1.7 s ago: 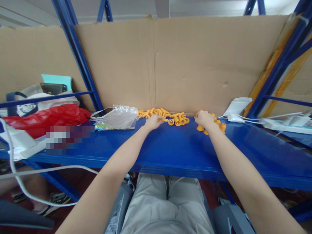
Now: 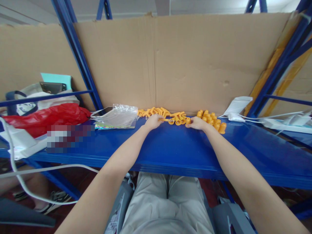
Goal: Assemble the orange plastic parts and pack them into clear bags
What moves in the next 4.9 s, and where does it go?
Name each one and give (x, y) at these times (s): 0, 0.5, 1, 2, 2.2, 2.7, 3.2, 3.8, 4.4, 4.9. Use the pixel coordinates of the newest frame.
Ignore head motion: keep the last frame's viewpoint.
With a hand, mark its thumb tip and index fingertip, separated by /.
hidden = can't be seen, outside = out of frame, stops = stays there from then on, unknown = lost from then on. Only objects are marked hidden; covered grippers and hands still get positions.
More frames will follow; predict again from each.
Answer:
orange plastic socket: (188, 121) (192, 119) (189, 116) (187, 117) (186, 118) (182, 118) (181, 117) stops
right hand: (187, 126)/(187, 126) (193, 122)/(189, 119) (191, 118)/(186, 116) (188, 119)/(182, 117) (187, 120)/(182, 117) (183, 121)/(177, 117) (182, 120)/(179, 112) (182, 120)/(181, 112) (179, 116)/(180, 114) (179, 120)/(181, 114)

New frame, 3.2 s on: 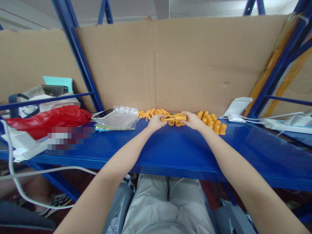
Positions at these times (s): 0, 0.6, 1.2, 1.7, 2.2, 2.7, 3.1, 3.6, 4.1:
right hand: (182, 121)/(179, 113) (182, 121)/(181, 113) (179, 117)/(180, 115) (179, 121)/(181, 115) (180, 113)/(181, 121) (180, 112)/(182, 121) (178, 119)/(179, 117) (178, 117)/(180, 119) (179, 114)/(181, 122)

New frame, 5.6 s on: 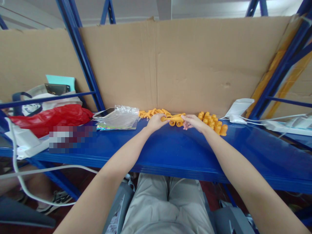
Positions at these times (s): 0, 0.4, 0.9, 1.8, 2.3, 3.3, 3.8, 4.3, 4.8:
right hand: (179, 116)/(182, 122) (178, 117)/(179, 120) (178, 121)/(179, 117) (177, 119)/(181, 120) (179, 118)/(182, 119) (183, 112)/(184, 118) (186, 113)/(184, 119) (183, 113)/(183, 121) (184, 111)/(186, 120)

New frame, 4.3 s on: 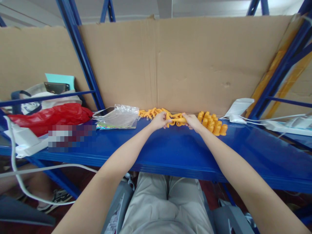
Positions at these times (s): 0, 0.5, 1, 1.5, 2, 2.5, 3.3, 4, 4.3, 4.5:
orange plastic hook with metal screw: (169, 119) (169, 119) (168, 119) (168, 119) (169, 119) (169, 119) (170, 118) (176, 112) (178, 115) (178, 115)
orange plastic socket: (181, 120) (182, 118) (181, 119) (180, 119) (180, 119) (180, 119) (182, 120) (186, 114) (185, 117) (185, 117)
left hand: (173, 121)/(168, 118) (174, 119)/(169, 118) (174, 120)/(169, 118) (174, 121)/(168, 119) (176, 121)/(168, 120) (177, 121)/(168, 119) (177, 121)/(171, 118) (167, 118)/(165, 113) (169, 127)/(174, 122) (170, 128)/(175, 121)
right hand: (183, 113)/(182, 121) (184, 111)/(186, 120) (182, 112)/(186, 119) (181, 113)/(185, 121) (181, 113)/(182, 120) (184, 113)/(182, 120) (183, 117)/(182, 123) (184, 112)/(185, 113) (181, 115)/(184, 118) (180, 117)/(185, 119)

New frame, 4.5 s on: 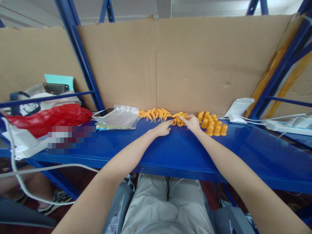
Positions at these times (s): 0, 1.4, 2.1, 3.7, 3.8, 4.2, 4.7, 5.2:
clear plastic bag with printed header: hidden hidden (122, 118) (155, 122) (156, 122) (156, 121) (156, 120) (155, 115)
left hand: (170, 128)/(175, 122) (164, 119)/(167, 115) (137, 122)/(134, 119) (166, 127)/(161, 126) (167, 130)/(162, 125) (162, 127)/(161, 120) (168, 125)/(164, 124) (163, 120)/(162, 120)
right hand: (180, 118)/(184, 120) (182, 120)/(181, 115) (175, 126)/(172, 123) (178, 125)/(175, 123) (180, 121)/(174, 117) (175, 126)/(172, 128) (170, 130)/(168, 134) (175, 129)/(171, 127)

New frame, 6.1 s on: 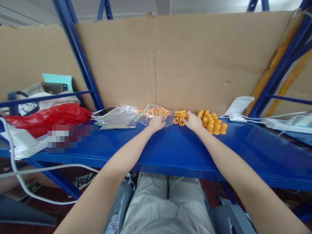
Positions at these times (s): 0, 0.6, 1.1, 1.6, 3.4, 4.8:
orange plastic hook with metal screw: (179, 112) (178, 103) (171, 121) (171, 122) (159, 123) (152, 124)
orange plastic socket: (186, 115) (188, 108) (182, 115) (178, 121) (170, 123) (162, 127)
clear plastic bag with printed header: (153, 115) (153, 115) (153, 114) (153, 120) (166, 118) (163, 122)
left hand: (163, 122)/(163, 123) (163, 123)/(163, 124) (164, 120)/(164, 121) (168, 117)/(169, 119) (155, 118)/(154, 120) (150, 117)/(147, 117)
right hand: (183, 118)/(185, 115) (186, 111)/(187, 107) (179, 114)/(179, 112) (168, 124)/(171, 121) (169, 126)/(171, 126) (163, 129)/(162, 127)

